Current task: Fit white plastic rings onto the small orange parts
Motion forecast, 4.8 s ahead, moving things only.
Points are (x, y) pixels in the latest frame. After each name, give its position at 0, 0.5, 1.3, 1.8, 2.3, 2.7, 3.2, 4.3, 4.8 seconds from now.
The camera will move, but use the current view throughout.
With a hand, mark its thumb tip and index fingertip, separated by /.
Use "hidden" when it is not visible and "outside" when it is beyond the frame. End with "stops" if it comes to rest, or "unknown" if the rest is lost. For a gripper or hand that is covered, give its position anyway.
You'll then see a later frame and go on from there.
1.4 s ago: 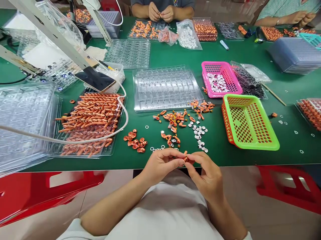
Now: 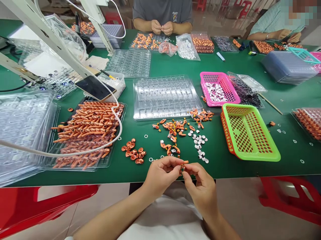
small orange plastic part: (183, 167) (183, 168) (183, 166) (186, 175) (186, 175) (185, 174) (184, 173) stops
left hand: (185, 167)/(185, 165) (182, 168)/(185, 165) (179, 168)/(188, 162) (185, 177)/(186, 173) (182, 177)/(187, 175) (179, 176)/(186, 175) (179, 174)/(185, 174) (175, 175)/(186, 172) (175, 175)/(186, 172)

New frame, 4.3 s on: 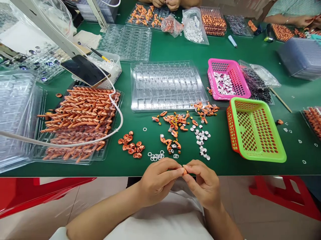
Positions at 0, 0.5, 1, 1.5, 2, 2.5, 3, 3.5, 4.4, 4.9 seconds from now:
small orange plastic part: (185, 171) (184, 171) (187, 167) (187, 164) (185, 162) (184, 160) (187, 166) (188, 167) (186, 161) (185, 158)
left hand: (175, 174)/(188, 173) (176, 174)/(189, 172) (180, 169)/(189, 168) (188, 166)/(188, 163) (187, 165)/(186, 163) (188, 168)/(186, 165) (186, 174)/(187, 174) (186, 170)/(188, 170) (187, 166)/(185, 163) (186, 162)/(184, 160)
right hand: (185, 176)/(184, 171) (186, 177)/(185, 171) (189, 171)/(187, 168) (190, 169)/(187, 166) (188, 171)/(184, 163) (191, 171)/(186, 167) (191, 172)/(189, 169) (191, 171)/(190, 169) (190, 168)/(188, 165) (187, 165)/(187, 160)

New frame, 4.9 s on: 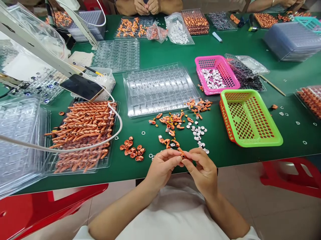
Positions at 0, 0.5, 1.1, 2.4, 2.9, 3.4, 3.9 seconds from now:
small orange plastic part: (182, 154) (185, 155) (181, 154) (183, 159) (184, 160) stops

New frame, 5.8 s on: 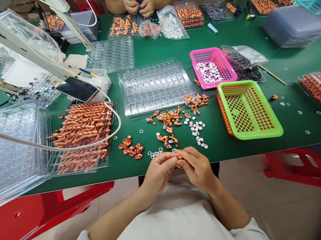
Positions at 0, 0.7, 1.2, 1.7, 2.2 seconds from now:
left hand: (178, 158)/(178, 156) (184, 167)/(182, 151) (185, 168)/(184, 152) (184, 170)/(182, 154) (180, 165)/(178, 151)
right hand: (182, 161)/(175, 151) (183, 164)/(177, 155) (184, 167)/(178, 155) (183, 169)/(177, 157) (179, 164)/(173, 154)

